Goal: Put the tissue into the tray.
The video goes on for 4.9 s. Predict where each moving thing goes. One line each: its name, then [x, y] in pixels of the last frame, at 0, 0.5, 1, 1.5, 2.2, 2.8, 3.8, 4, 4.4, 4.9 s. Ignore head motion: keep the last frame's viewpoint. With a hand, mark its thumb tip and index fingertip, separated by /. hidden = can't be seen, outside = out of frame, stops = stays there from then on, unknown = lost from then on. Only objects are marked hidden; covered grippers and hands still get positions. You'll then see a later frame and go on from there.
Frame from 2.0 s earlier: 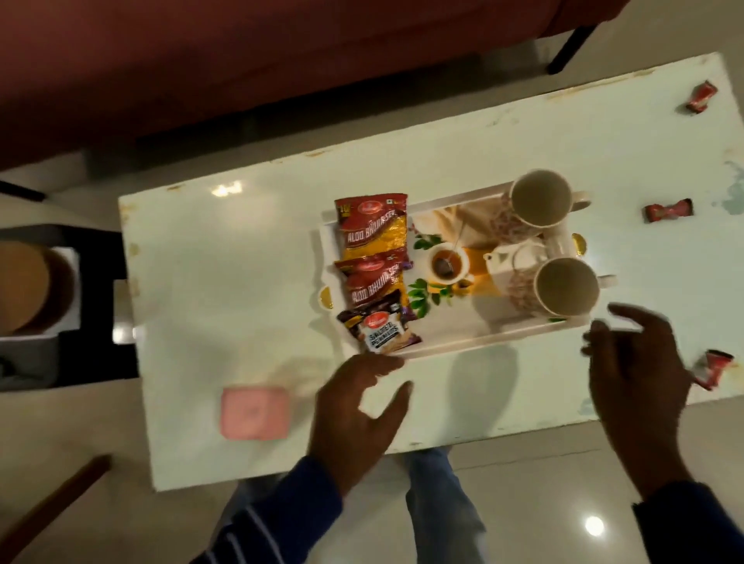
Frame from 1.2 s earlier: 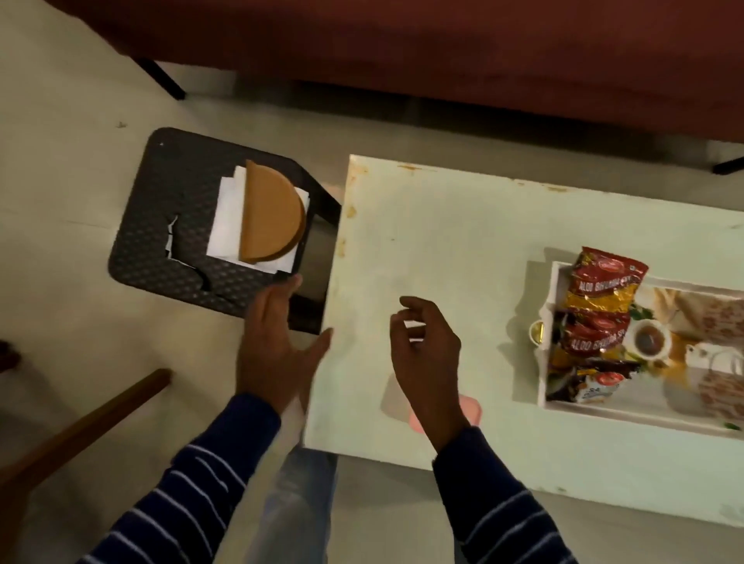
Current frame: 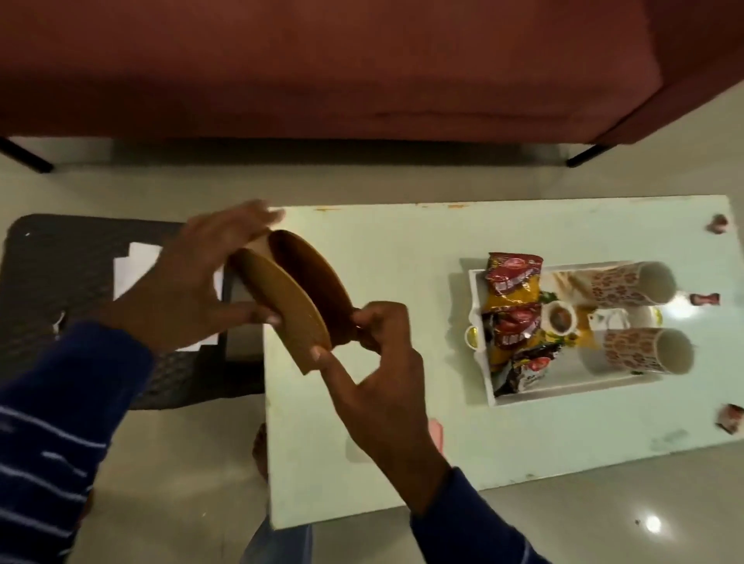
brown semicircular napkin holder: [295, 298] [608, 340] [590, 325] [584, 321] [573, 320] stops
stack of white tissues: [142, 273] [142, 273] [142, 273] [142, 273] [142, 273] [189, 292] [296, 325] [374, 353] [571, 358] [638, 336]
left hand: [284, 323]/[277, 220] [582, 324]/[631, 275] [574, 310]/[604, 277] [576, 314]/[606, 279] [216, 304]/[190, 287] [138, 297]/[104, 289] [274, 332]/[279, 313] [337, 349]/[361, 334] [556, 309]/[577, 321] [654, 285]/[626, 301]
right hand: [309, 350]/[346, 315] [631, 380]/[673, 355] [609, 349]/[634, 334] [590, 346]/[616, 333] [372, 364]/[385, 330] [186, 299]/[219, 289] [311, 329]/[309, 301] [423, 353]/[416, 342] [603, 399]/[611, 388] [639, 386]/[652, 371]

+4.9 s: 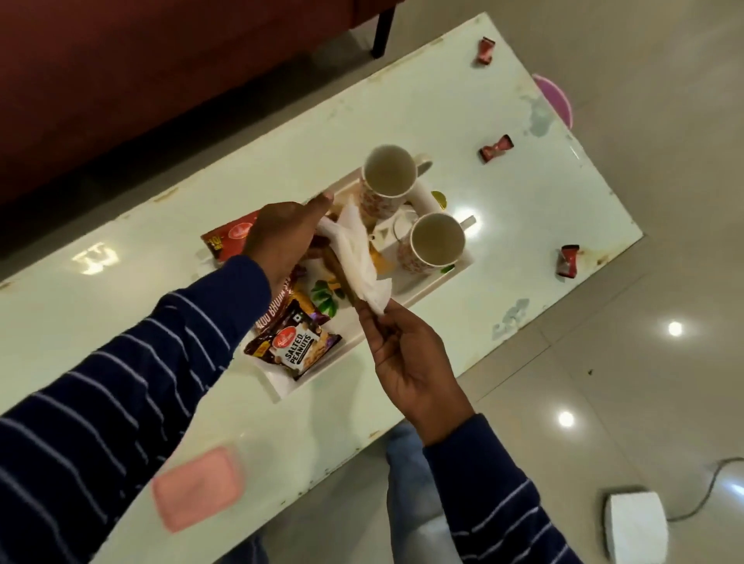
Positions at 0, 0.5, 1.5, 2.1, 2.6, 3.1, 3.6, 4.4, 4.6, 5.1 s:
stack of white tissues: [357, 256] [351, 255] [337, 227] stops
white printed serving tray: [343, 279] [343, 279] [343, 279] [343, 279] [342, 267] [326, 263] [330, 245] [333, 243] [333, 244] [342, 253]
left hand: [328, 193]/[331, 222] [320, 218]/[312, 215] [192, 361]/[181, 345] [213, 347]/[199, 342] [230, 334]/[222, 334] [209, 317]/[206, 312] [218, 304]/[215, 300] [222, 304]/[215, 296] [225, 305]/[219, 298] [232, 315]/[225, 307]
right hand: [368, 316]/[362, 296] [369, 294]/[370, 278] [449, 269]/[433, 258] [487, 184]/[478, 178] [453, 199]/[442, 188] [437, 206]/[425, 196] [430, 182]/[422, 175] [432, 180]/[425, 174] [431, 179]/[426, 171] [440, 189]/[436, 180]

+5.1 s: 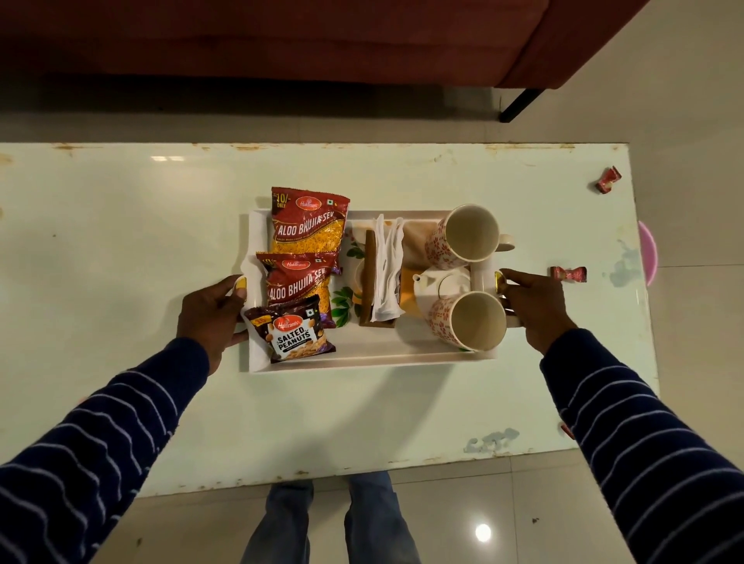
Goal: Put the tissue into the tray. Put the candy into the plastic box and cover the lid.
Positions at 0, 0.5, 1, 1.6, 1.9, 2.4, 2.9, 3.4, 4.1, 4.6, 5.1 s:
clear plastic box: hidden hidden [122, 429] [122, 429] [112, 437] [144, 442] [307, 480] [502, 458] [573, 368] [570, 353] [580, 361]
pink plastic lid: [142, 434] [142, 434] [142, 434] [142, 434] [120, 429] [149, 436] [313, 477] [546, 461] [649, 355] stops
red wrapped candy: [565, 429] [565, 429] [565, 429] [565, 429] [565, 429] [565, 429] [565, 429] [565, 429] [565, 429] [598, 418] [684, 384]
left hand: [242, 288]/[240, 275] [238, 296]/[229, 283] [112, 434]/[93, 351] [106, 489]/[55, 404] [127, 463]/[83, 405] [151, 480]/[122, 398] [328, 532]/[316, 439] [523, 501]/[523, 416] [587, 407]/[557, 328] [582, 389]/[552, 316] [583, 390]/[587, 329]
right hand: [495, 283]/[495, 272] [511, 289]/[511, 272] [459, 395]/[459, 371] [137, 485]/[153, 392] [128, 465]/[121, 395] [154, 482]/[155, 406] [329, 535]/[323, 432] [558, 526]/[537, 420] [663, 353]/[643, 351] [580, 410]/[602, 392] [636, 371]/[644, 351]

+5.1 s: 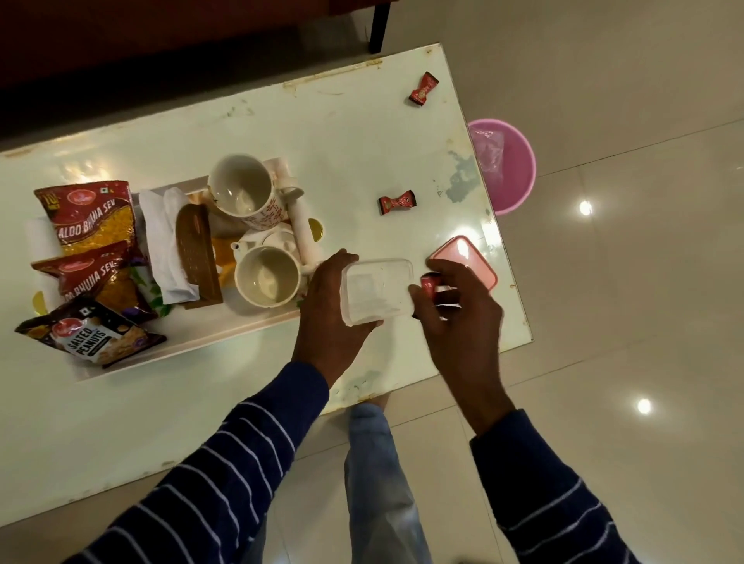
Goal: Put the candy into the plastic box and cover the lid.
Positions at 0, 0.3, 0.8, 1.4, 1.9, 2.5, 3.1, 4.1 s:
clear plastic box: [377, 291] [374, 285] [372, 260] [384, 231] [389, 249] [392, 291] [374, 305] [324, 344]
pink plastic lid: [464, 263] [464, 263] [464, 263] [464, 263] [464, 263] [464, 263] [454, 266] [363, 332]
red wrapped candy: [428, 291] [377, 265] [377, 265] [377, 265] [377, 265] [377, 265] [377, 265] hidden
red wrapped candy: [396, 202] [396, 202] [423, 212] [376, 225] [376, 225] [376, 225] [376, 225] hidden
red wrapped candy: [423, 88] [423, 88] [423, 88] [423, 88] [417, 110] [395, 279] [376, 297] hidden
left hand: [389, 318]/[364, 257] [388, 312]/[349, 253] [388, 289]/[343, 231] [403, 261]/[361, 205] [409, 273]/[369, 220] [415, 317]/[370, 261] [393, 337]/[345, 277] [364, 370]/[340, 298]
right hand: [408, 288]/[422, 264] [430, 202]/[433, 185] [434, 217]/[423, 206] [434, 134]/[430, 110] [418, 118]/[422, 121] [418, 284]/[414, 268] [438, 288]/[473, 244] [336, 395]/[344, 320]

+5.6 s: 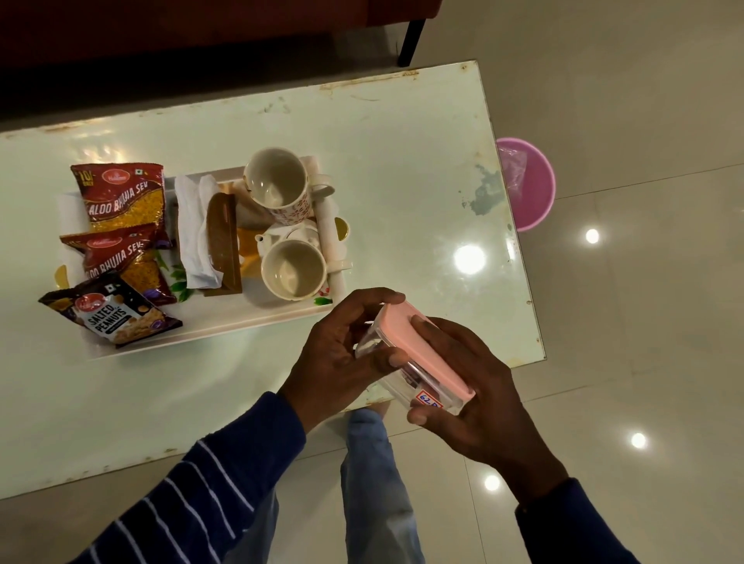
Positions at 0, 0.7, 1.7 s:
clear plastic box: [403, 372] [398, 365] [418, 263]
pink plastic lid: [425, 352] [419, 347] [424, 255]
left hand: [405, 344]/[393, 292] [400, 326]/[396, 285] [406, 325]/[392, 281]
right hand: [409, 405]/[419, 320] [400, 412]/[419, 320] [411, 300]/[419, 246]

